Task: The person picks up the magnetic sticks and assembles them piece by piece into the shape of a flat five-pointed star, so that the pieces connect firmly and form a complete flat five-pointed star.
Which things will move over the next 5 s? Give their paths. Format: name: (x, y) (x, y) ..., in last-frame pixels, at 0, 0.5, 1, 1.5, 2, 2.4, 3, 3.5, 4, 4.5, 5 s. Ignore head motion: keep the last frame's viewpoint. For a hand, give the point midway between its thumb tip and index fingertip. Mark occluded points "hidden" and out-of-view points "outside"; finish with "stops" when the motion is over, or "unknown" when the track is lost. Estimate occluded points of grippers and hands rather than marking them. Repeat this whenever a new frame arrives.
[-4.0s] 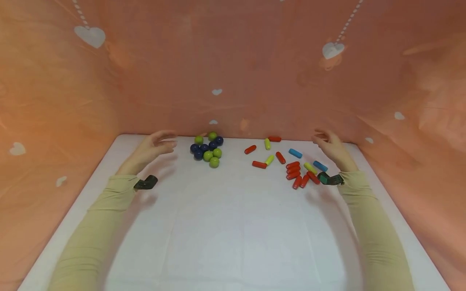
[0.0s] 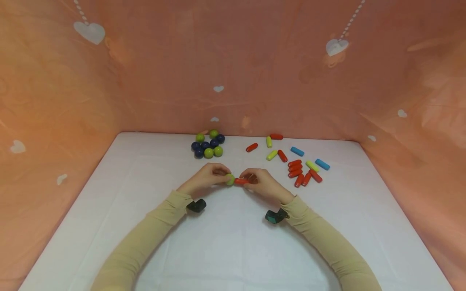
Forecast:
green magnetic ball: (229, 179) (229, 181) (231, 193) (229, 192) (228, 190) (228, 191) (228, 190) (228, 190) (228, 190) (227, 192) (226, 195)
red magnetic stick: (242, 182) (241, 181) (236, 180) (232, 179) (230, 177) (230, 177) (229, 177) (228, 177) (228, 177) (225, 178) (223, 181)
yellow magnetic stick: (272, 154) (272, 154) (272, 154) (272, 154) (272, 154) (270, 156) (251, 175) (242, 188) (239, 188) stops
left hand: (228, 177) (228, 179) (229, 190) (226, 190) (224, 189) (224, 189) (224, 188) (223, 188) (224, 188) (222, 184) (221, 185)
right hand: (239, 183) (241, 178) (235, 173) (245, 166) (271, 156) (265, 158) (245, 177) (236, 191) (235, 189) (238, 184) (237, 183)

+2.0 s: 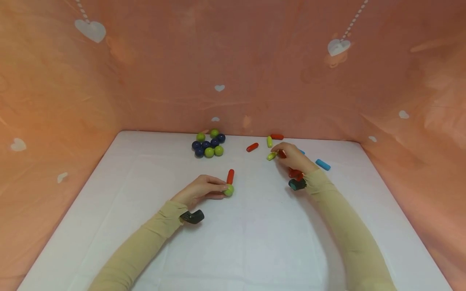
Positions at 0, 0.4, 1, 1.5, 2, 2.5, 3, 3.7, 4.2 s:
yellow magnetic stick: (272, 156) (271, 156) (252, 174) (243, 188) (240, 187) (239, 187) (238, 187) (238, 184) (243, 180)
left hand: (225, 188) (224, 188) (224, 188) (224, 187) (225, 188) (223, 184) (221, 184) (220, 183) (211, 171)
right hand: (272, 156) (266, 157) (246, 177) (236, 191) (235, 189) (238, 184) (237, 183) (235, 182) (240, 179)

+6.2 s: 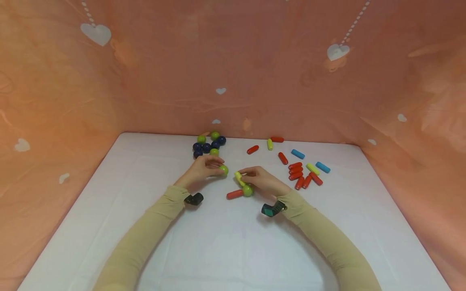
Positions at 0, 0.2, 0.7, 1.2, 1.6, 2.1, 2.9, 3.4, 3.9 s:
green magnetic ball: (224, 170) (226, 173) (227, 173) (229, 174) (235, 169) (244, 166) stops
dark blue magnetic ball: (197, 154) (197, 154) (197, 154) (197, 154) (197, 154) (189, 157) (195, 168) (220, 182) (224, 184)
left hand: (220, 168) (223, 170) (224, 172) (220, 166) (187, 148) (191, 156) (195, 167) (218, 181) (222, 181)
right hand: (235, 177) (234, 178) (234, 179) (238, 193) (237, 192) (239, 188) (234, 187) stops

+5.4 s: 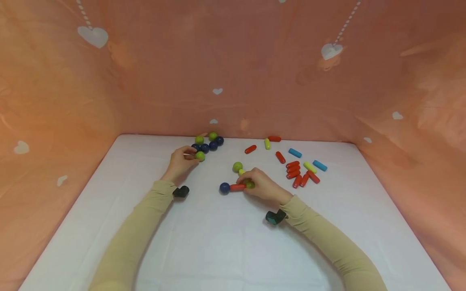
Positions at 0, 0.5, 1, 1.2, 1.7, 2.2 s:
green magnetic ball: (250, 184) (253, 177) (250, 171) (248, 169) (234, 170) (221, 175)
red magnetic stick: (237, 188) (244, 183) (245, 179) (245, 180) (239, 179) (233, 177)
yellow magnetic stick: (242, 172) (240, 171) (234, 171) (236, 170) (226, 177) (222, 186)
green magnetic ball: (237, 167) (231, 167) (224, 171) (224, 171) (216, 186) (223, 199)
dark blue magnetic ball: (224, 188) (234, 191) (242, 191) (242, 191) (246, 191) (245, 181)
left hand: (194, 157) (201, 155) (224, 166) (223, 168) (216, 180) (219, 174)
right hand: (237, 188) (242, 182) (242, 174) (245, 174) (239, 183) (233, 178)

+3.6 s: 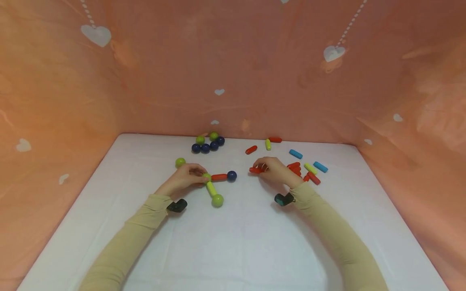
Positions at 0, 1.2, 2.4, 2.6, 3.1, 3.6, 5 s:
green magnetic ball: (217, 200) (218, 201) (231, 194) stops
red magnetic stick: (256, 170) (245, 177) (240, 167) stops
red magnetic stick: hidden (298, 182) (298, 182) (298, 183) (293, 178) (261, 181) (245, 191)
left hand: (205, 178) (208, 189) (217, 187) (217, 187) (217, 186) (217, 185) (225, 170)
right hand: (253, 171) (242, 178) (289, 184) (292, 186) (285, 180) (254, 182) (240, 192)

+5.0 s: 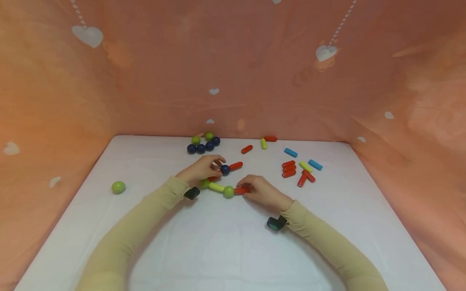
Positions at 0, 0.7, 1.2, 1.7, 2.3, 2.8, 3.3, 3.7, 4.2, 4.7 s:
green magnetic ball: (205, 184) (208, 208) (209, 209) (206, 213) stops
red magnetic stick: (215, 177) (207, 194) (206, 195) (201, 200) stops
yellow magnetic stick: (216, 187) (221, 201) (221, 200) (217, 203) stops
dark blue magnetic ball: (225, 170) (208, 181) (203, 184) (196, 188) (196, 189) (196, 189) stops
red magnetic stick: (236, 166) (210, 171) (204, 172) (195, 176) stops
red magnetic stick: (241, 191) (241, 187) (238, 183) (232, 182) stops
dark blue magnetic ball: (216, 141) (216, 141) (216, 141) (216, 141) (216, 141) (220, 148) (207, 160) (202, 164) (198, 166) (196, 167)
dark blue magnetic ball: (210, 146) (210, 146) (210, 146) (210, 146) (210, 146) (210, 146) (204, 168) (201, 156) (198, 144) (198, 144)
left hand: (221, 170) (205, 179) (202, 175) (194, 179) (194, 179) (194, 179) (195, 180) (194, 181) stops
right hand: (237, 192) (235, 189) (233, 185) (227, 158) (214, 143) (213, 150) (202, 159) (197, 162) (194, 165) (209, 161)

